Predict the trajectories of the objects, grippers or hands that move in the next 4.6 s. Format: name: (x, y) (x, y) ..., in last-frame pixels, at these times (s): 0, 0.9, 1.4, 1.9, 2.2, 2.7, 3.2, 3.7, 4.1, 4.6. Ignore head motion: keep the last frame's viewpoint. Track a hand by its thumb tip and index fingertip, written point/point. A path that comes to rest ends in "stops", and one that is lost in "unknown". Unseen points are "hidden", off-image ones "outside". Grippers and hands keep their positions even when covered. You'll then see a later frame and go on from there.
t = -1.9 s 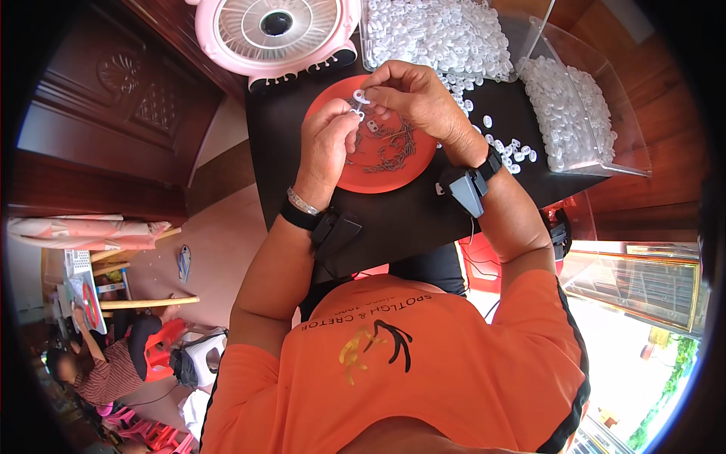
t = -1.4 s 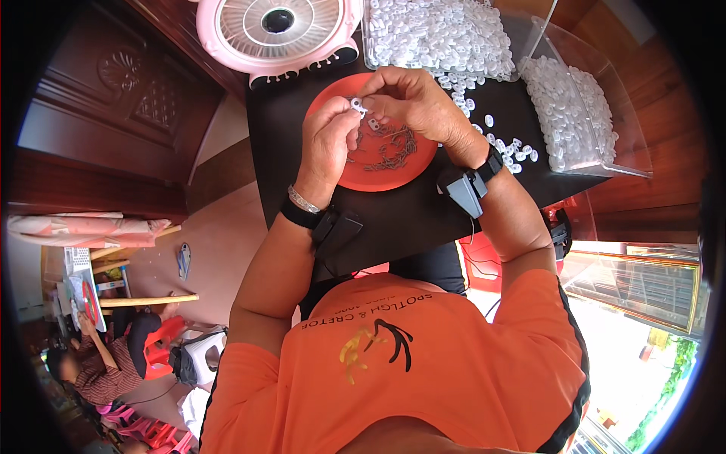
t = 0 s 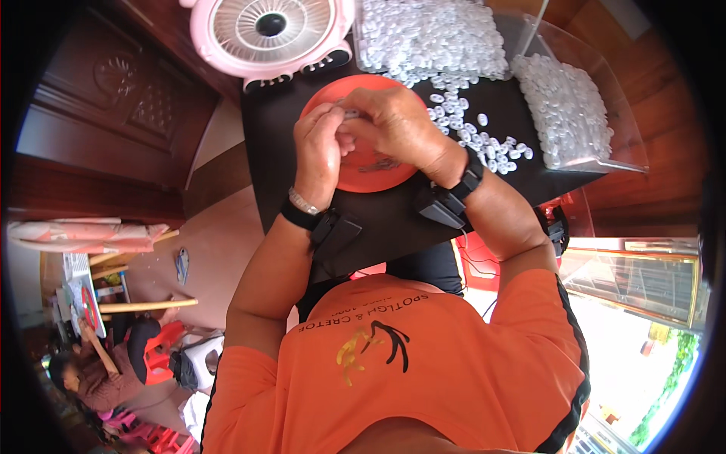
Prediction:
small white two-hole plastic piece: (362, 127) (362, 127) (357, 128) (351, 108) (351, 109) (352, 110) (352, 113) (339, 108) stops
left hand: (336, 109)/(351, 116) (323, 102)/(335, 111) (330, 102)/(344, 112) (353, 109)/(361, 121) (349, 110)/(357, 125) (348, 110)/(357, 124) (349, 113)/(357, 115) (338, 110)/(342, 116) stops
right hand: (347, 123)/(350, 113) (419, 74)/(415, 66) (367, 125)/(366, 119) (367, 112)/(363, 103) (365, 112)/(361, 107) (361, 117)/(357, 111) (364, 123)/(355, 108) (382, 119)/(372, 113) (375, 116)/(374, 112) (369, 114)/(366, 105)

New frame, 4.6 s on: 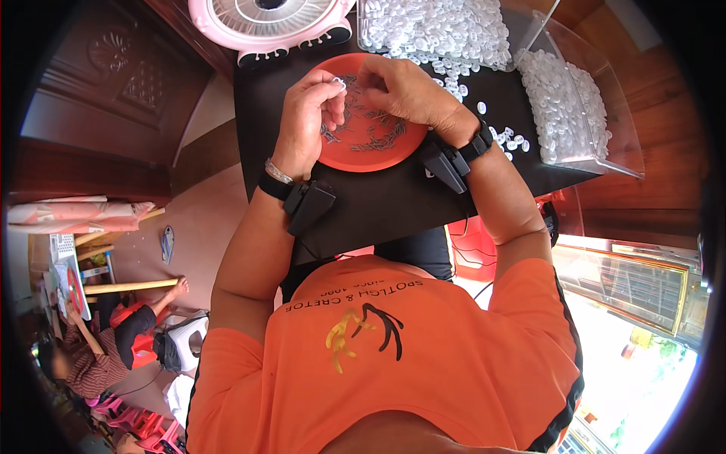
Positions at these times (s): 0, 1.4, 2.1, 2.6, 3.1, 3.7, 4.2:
small white two-hole plastic piece: (340, 84) (354, 87) (358, 91) (361, 94) (340, 83) (349, 83) (345, 87)
thin metal pin: hidden (360, 83) (361, 84) (353, 79) (345, 75) (359, 73) (356, 78)
left hand: (335, 85)/(340, 91) (352, 89)/(355, 102) unknown
right hand: (370, 93)/(367, 83) (366, 79)/(363, 85) (366, 82)/(363, 87) (369, 91)/(370, 95) (393, 14)/(388, 37) (484, 97)/(482, 97) (475, 175)/(481, 170)

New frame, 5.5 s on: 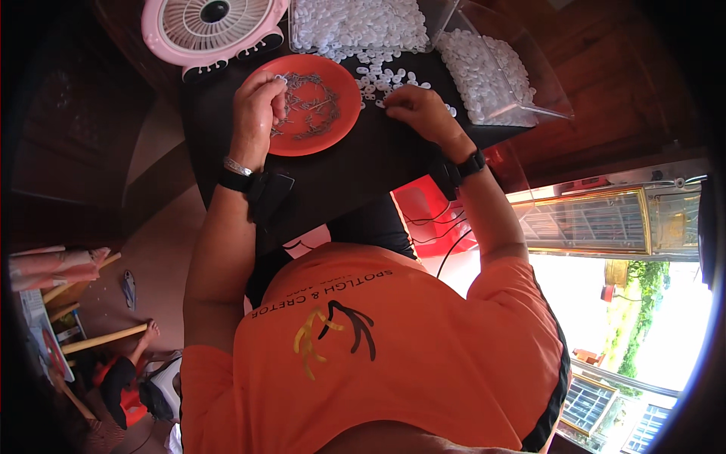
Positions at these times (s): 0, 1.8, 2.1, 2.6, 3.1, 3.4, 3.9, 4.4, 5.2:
white oval plastic shell: (380, 103) (330, 56) (284, 70) (287, 76) (295, 72) (294, 68) (293, 69) (291, 72) (284, 77)
right hand: (389, 114)/(387, 105) (334, 56)/(325, 53) (292, 68)/(287, 66) (294, 79)/(289, 78) (296, 73)/(285, 74) (298, 68)/(287, 68) (298, 68)/(287, 70) (296, 73)/(285, 70) (289, 95)/(280, 77)

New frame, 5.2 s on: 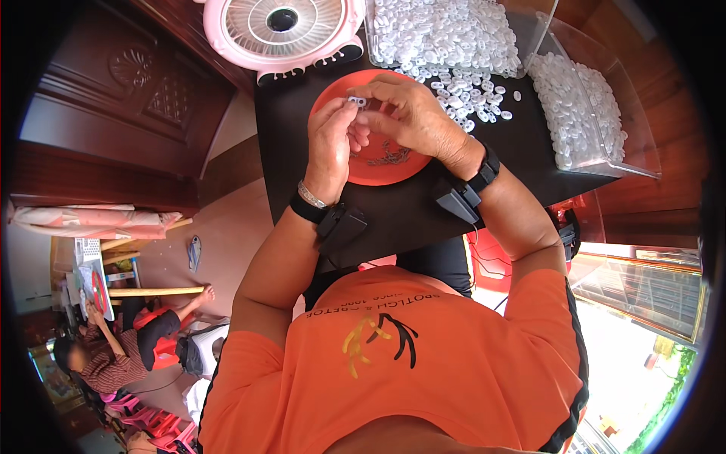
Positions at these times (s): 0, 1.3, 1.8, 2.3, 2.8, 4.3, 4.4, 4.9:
left hand: (350, 102)/(365, 113) (350, 101)/(365, 114) (345, 102)/(362, 113) (353, 101)/(369, 114) (350, 99)/(367, 113) (335, 94)/(352, 105) (344, 97)/(360, 108) (371, 108)/(378, 119)
right hand: (365, 117)/(356, 96) (363, 121)/(365, 110) (455, 37)/(462, 20) (463, 65)/(461, 59) (481, 99)/(483, 94) (464, 91)/(462, 84) (434, 81)/(432, 74) (379, 104)/(378, 100)

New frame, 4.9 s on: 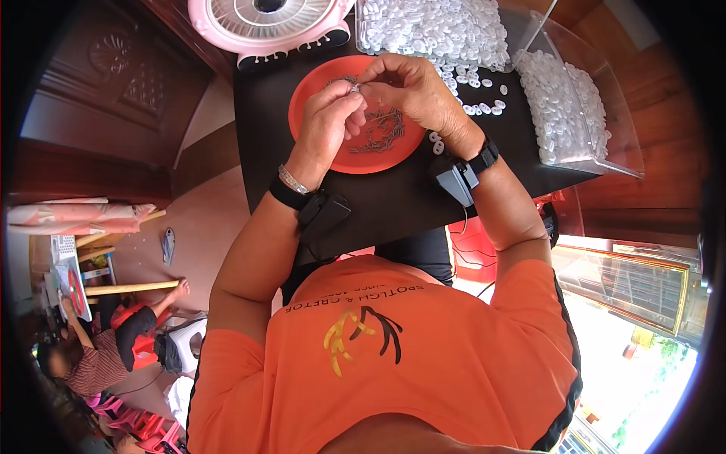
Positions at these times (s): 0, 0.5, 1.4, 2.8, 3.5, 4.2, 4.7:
small white two-hole plastic piece: (354, 87) (342, 89) (338, 87) (359, 96) (360, 98) (349, 90) (354, 92)
left hand: (357, 95)/(363, 106) (337, 89)/(343, 100) (334, 87)/(340, 99) (354, 95)/(356, 111) (360, 99)/(364, 108) (345, 90)/(349, 105) (350, 91)/(354, 108)
right hand: (366, 91)/(365, 86) (383, 125)/(378, 110) (375, 111)/(373, 105) (371, 77)/(369, 79) (356, 82)/(360, 93) (424, 63)/(425, 58) (430, 78)/(428, 74)

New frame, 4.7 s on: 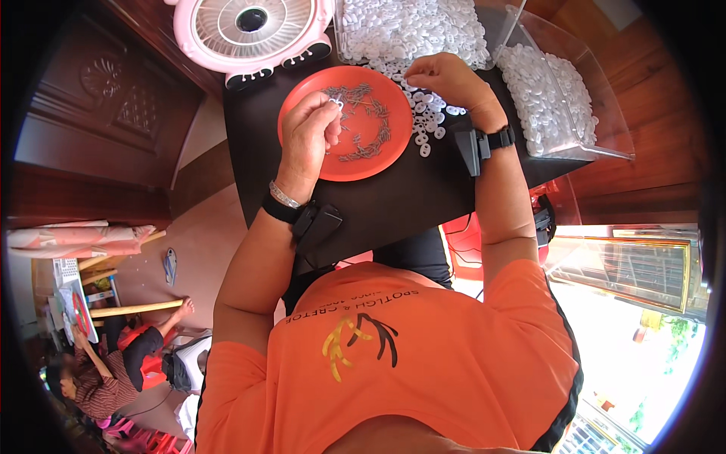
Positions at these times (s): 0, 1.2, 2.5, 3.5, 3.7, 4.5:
white oval plastic shell: hidden (353, 96) (344, 105) (336, 107) hidden hidden
left hand: (332, 103)/(338, 119) (341, 107)/(344, 125) (333, 104)/(346, 111) (322, 104)/(339, 112) stops
right hand: (411, 83)/(409, 79) (362, 96)/(351, 89) (345, 120)/(337, 99) (337, 121)/(336, 106) (459, 18)/(469, 12) (442, 92)/(442, 86)

